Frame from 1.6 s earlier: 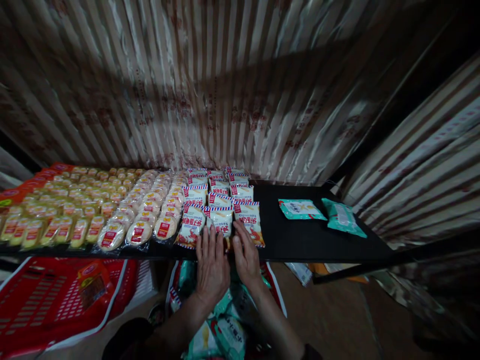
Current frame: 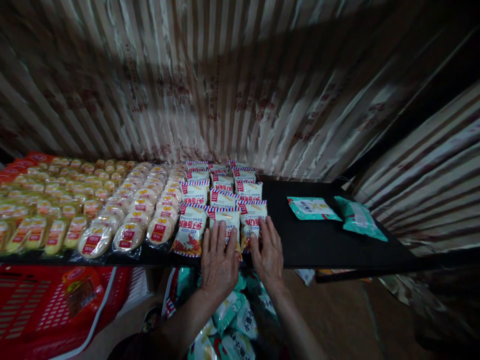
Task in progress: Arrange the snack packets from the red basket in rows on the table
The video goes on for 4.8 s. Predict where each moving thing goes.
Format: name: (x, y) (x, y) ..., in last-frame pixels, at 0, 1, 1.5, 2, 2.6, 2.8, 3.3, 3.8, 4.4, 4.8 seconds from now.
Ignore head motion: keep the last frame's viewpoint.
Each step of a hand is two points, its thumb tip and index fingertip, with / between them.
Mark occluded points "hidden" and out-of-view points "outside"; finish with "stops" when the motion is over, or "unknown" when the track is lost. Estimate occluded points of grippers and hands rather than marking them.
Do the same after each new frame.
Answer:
white snack packet with striped edges: hidden hidden hidden hidden hidden (170, 351) (197, 343) (235, 343) (225, 355) outside
left hand: (236, 252)/(236, 230) (200, 268)/(200, 248) (158, 342)/(173, 325) (166, 351)/(181, 317) (165, 317)/(175, 314) (164, 311)/(174, 308) (189, 302)/(192, 302) (218, 325)/(220, 314) (220, 337)/(213, 325) (230, 356)/(222, 329)
right hand: (254, 235)/(261, 218) (262, 255)/(272, 233) (255, 332)/(258, 304) (235, 353)/(231, 327) outside/(201, 321) outside/(200, 308) outside/(200, 338) outside/(231, 336) outside/(233, 329) (245, 357)/(236, 324)

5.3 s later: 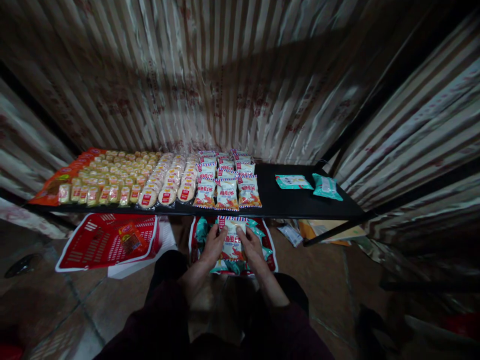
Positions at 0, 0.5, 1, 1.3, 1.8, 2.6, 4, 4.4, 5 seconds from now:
white snack packet with striped edges: (232, 237) (238, 225) (245, 210) (252, 207) (241, 206) (225, 202) (205, 195) (205, 192) (206, 190)
white snack packet with striped edges: (205, 192) (205, 192) (205, 192) (205, 192) (205, 192) (206, 190) (206, 174) stops
left hand: (228, 226)/(227, 229) (235, 224)/(233, 221) (243, 212)/(241, 208) (251, 215)/(244, 205) (235, 216)/(230, 206) (206, 202)/(206, 195) (201, 196)/(195, 189) stops
right hand: (238, 228)/(236, 227) (246, 217)/(241, 213) (252, 213)/(250, 206) (256, 209)/(255, 204) (241, 212)/(246, 203) (224, 207)/(232, 197) (207, 202)/(213, 195) (207, 199)/(213, 192) (208, 199)/(216, 190)

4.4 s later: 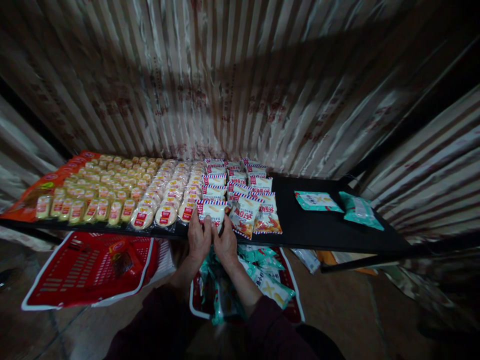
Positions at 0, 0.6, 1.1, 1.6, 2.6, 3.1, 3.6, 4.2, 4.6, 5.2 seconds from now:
white snack packet with striped edges: (211, 214) (213, 212) (212, 216) (215, 216) (218, 213) (217, 212) (220, 211) stops
white snack packet with striped edges: (245, 215) (245, 215) (248, 217) (240, 213) (241, 210) stops
left hand: (207, 217)/(199, 207) (208, 220)/(198, 205) (206, 219)/(198, 206) (211, 219)/(201, 206) (220, 222)/(210, 207) (219, 223)/(213, 209) (223, 224)/(215, 209) (225, 222)/(219, 207) (225, 222)/(223, 208) (225, 222)/(224, 208)
right hand: (214, 224)/(222, 213) (215, 224)/(225, 211) (233, 235)/(244, 220) (238, 233)/(244, 218) (234, 225)/(240, 209) (233, 221)/(236, 204) stops

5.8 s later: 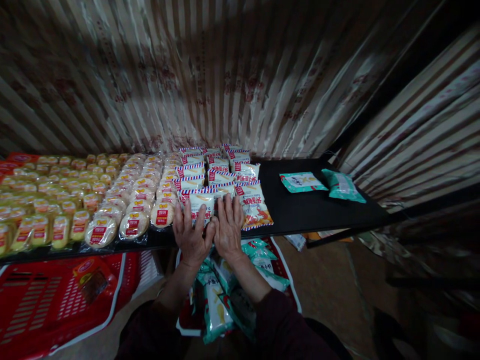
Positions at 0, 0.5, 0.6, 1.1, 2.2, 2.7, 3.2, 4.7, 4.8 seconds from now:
white snack packet with striped edges: (253, 205) (253, 205) (254, 203) (251, 198) (252, 193) (251, 195) stops
left hand: (209, 222)/(205, 207) (209, 222)/(204, 206) (210, 222)/(205, 207) (211, 223)/(206, 207) (211, 222)/(204, 205) (210, 222)/(203, 206) (212, 232)/(202, 211) (228, 322)/(219, 289) (227, 329)/(216, 293)
right hand: (216, 218)/(220, 197) (222, 220)/(225, 200) (231, 219)/(238, 200) (245, 212)/(259, 196) (244, 202)/(259, 188) (248, 206)/(262, 191) (246, 255)/(252, 233) (247, 299)/(251, 275) (249, 305)/(256, 280)

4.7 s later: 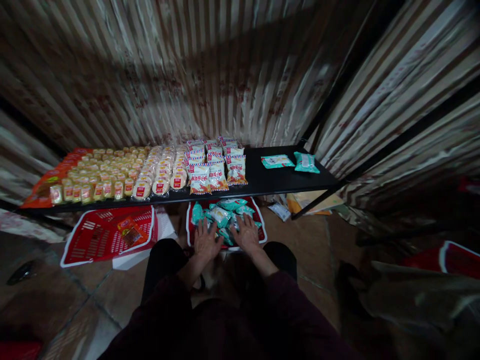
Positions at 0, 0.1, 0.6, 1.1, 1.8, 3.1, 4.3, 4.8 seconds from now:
left hand: (220, 235)/(216, 221) (220, 241)/(214, 225) (217, 241)/(216, 227) (216, 241)/(216, 226) (214, 236)/(214, 224) (213, 233)/(205, 222) (213, 234)/(209, 224) (211, 236)/(207, 225)
right hand: (232, 225)/(236, 216) (234, 228)/(239, 219) (236, 235)/(237, 230) (239, 237)/(238, 233) (235, 230)/(238, 221) (234, 225)/(232, 219) (233, 225)/(231, 220) (241, 231)/(237, 228)

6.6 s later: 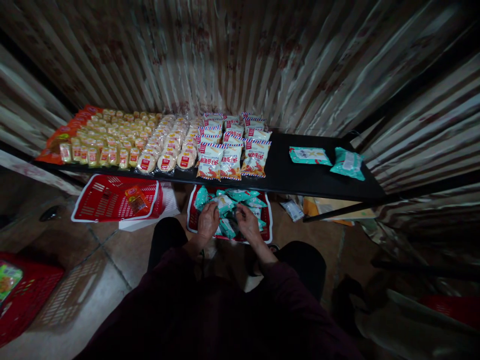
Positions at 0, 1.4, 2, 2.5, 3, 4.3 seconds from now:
teal snack packet: (224, 204) (226, 211) (225, 212) (227, 210) (228, 210) (241, 202)
left hand: (216, 210)/(219, 204) (219, 227)/(226, 224) (222, 210)/(214, 202) (225, 212)/(215, 197) (225, 209)/(218, 198) (241, 207)/(235, 196)
right hand: (238, 212)/(235, 205) (232, 213)/(234, 208) (235, 219)/(236, 212) (237, 211)/(235, 208) (235, 209)/(232, 206) (250, 209)/(255, 198)

